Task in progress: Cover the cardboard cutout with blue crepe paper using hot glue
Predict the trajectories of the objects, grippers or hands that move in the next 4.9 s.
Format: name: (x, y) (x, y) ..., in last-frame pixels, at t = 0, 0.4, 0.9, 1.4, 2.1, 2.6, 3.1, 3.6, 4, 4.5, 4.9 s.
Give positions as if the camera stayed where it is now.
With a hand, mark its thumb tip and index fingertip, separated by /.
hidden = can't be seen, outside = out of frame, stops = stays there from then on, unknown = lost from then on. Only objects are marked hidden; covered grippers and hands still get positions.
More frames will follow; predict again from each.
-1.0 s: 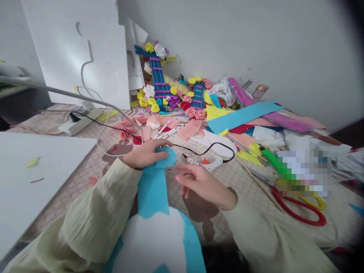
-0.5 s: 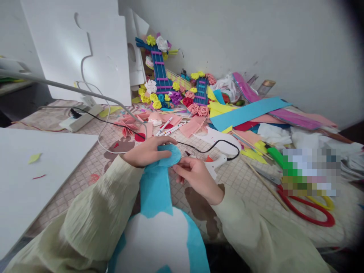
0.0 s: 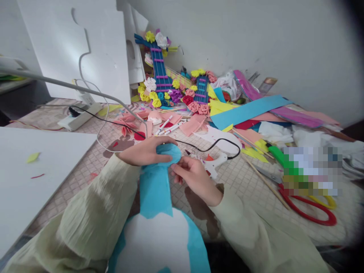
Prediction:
cardboard guitar cutout with blue crepe paper: (157, 218) (157, 219) (157, 219) (158, 219) (159, 200) (157, 221) (157, 224) stops
left hand: (174, 158)/(178, 145) (172, 163)/(178, 145) (171, 164)/(177, 146) (172, 167)/(175, 150) (174, 165)/(177, 149) (175, 170)/(179, 152) (174, 171)/(180, 155) (175, 175)/(180, 156) stops
right hand: (170, 165)/(174, 171) (171, 165)/(174, 171) (171, 165)/(175, 171) (172, 175)/(173, 177) (359, 165)/(348, 156) (199, 176)/(200, 186) (174, 169)/(181, 178) (176, 173)/(181, 179) (177, 171)/(181, 178) (179, 171)/(185, 179) (180, 170)/(186, 178)

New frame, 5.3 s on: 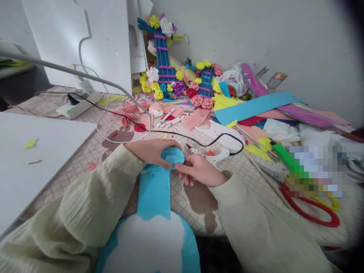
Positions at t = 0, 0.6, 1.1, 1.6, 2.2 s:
right hand: (173, 165)/(180, 172) (170, 169)/(177, 174) (169, 169)/(177, 174) (169, 170)/(175, 172) (196, 151)/(198, 158)

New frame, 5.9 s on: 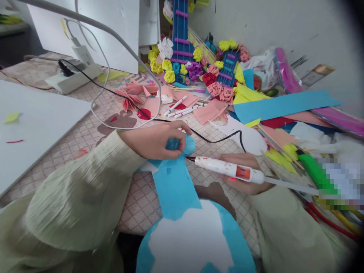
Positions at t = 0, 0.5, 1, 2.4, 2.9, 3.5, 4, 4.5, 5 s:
white hot glue gun: (232, 171) (230, 170) (230, 170) (234, 170) (232, 176) (239, 174) (238, 146) (239, 145) (227, 155)
thin wooden stick: (328, 222) (328, 222) (328, 222) (328, 222) (328, 222) (328, 222) (328, 222) (328, 222) (319, 207)
left hand: (179, 154)/(180, 154) (180, 154)/(180, 154) (180, 154)/(180, 154) (181, 155)/(180, 155) (181, 155)/(179, 155) (181, 155)/(179, 155) (184, 155)/(179, 154) (184, 155)/(183, 140) (182, 149)/(183, 138)

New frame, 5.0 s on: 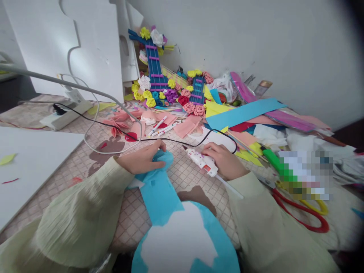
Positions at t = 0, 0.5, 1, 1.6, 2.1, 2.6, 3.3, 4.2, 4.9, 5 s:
cardboard guitar cutout with blue crepe paper: (169, 217) (173, 218) (171, 222) (170, 229) (168, 231) (169, 230) (168, 232) stops
white hot glue gun: (203, 162) (201, 171) stops
thin wooden stick: (254, 178) (255, 177) (257, 176) (190, 177) (187, 177) (187, 178) (187, 181) (191, 181) stops
left hand: (163, 163)/(164, 153) (162, 162)/(162, 150) (165, 163)/(165, 150) (165, 172)/(167, 152) (165, 173)/(167, 152) (164, 173)/(167, 153) (164, 176)/(167, 156) (165, 175)/(168, 158) stops
right hand: (208, 159)/(201, 156) (221, 172)/(211, 157) (269, 190)/(267, 192) (210, 188)/(203, 184) (206, 186)/(202, 184) (208, 187)/(204, 185) (206, 191)/(204, 189) (209, 192)/(207, 192) (212, 192)/(210, 193) (212, 192)/(210, 193)

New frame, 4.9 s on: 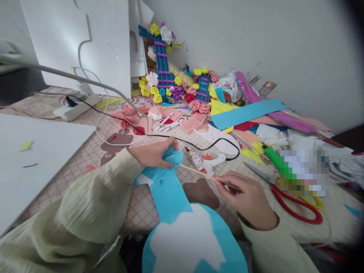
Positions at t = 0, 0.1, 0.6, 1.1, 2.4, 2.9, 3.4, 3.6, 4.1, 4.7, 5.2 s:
cardboard guitar cutout with blue crepe paper: (178, 216) (178, 216) (178, 216) (178, 217) (185, 215) (185, 211) (185, 210) (187, 211) (184, 211) (204, 232) (211, 213)
thin wooden stick: (200, 173) (200, 173) (199, 174) (201, 175) hidden (250, 176) stops
left hand: (173, 167)/(176, 151) (173, 167)/(177, 151) (178, 160)/(177, 152) (177, 161)/(177, 152) (180, 150)/(178, 142) (180, 147)/(179, 139) (180, 146)/(179, 139) (180, 149)/(179, 140) (180, 155)/(181, 141) (173, 165)/(175, 152) (148, 170)/(148, 158)
right hand: (218, 182)/(215, 183) (218, 182)/(215, 183) (218, 183)/(215, 184) (222, 183)/(219, 184) (224, 155)/(218, 153) (182, 160)/(184, 167) (184, 164)/(182, 166) (187, 162)/(184, 166) (196, 211)/(187, 182) (235, 185)/(221, 181) (270, 167)/(246, 159)

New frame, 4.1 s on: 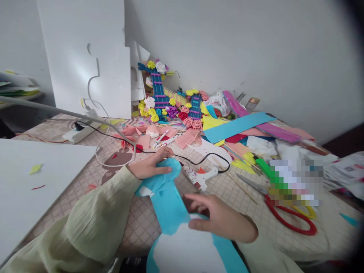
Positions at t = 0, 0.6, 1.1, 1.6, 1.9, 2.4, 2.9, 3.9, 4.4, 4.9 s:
cardboard guitar cutout with blue crepe paper: (177, 225) (194, 246) (203, 227) (230, 252) (193, 239) (156, 239) (155, 240) (151, 237) stops
left hand: (173, 171)/(174, 158) (165, 181)/(168, 169) (144, 187)/(144, 175) (153, 199)/(159, 184) (144, 195)/(150, 182) (145, 187)/(148, 176) (145, 191)/(150, 185) (149, 176)/(147, 179) stops
right hand: (188, 225)/(181, 197) (223, 197)/(212, 194) (249, 179)/(231, 172) (282, 247)/(269, 223) (247, 254)/(239, 235) unknown

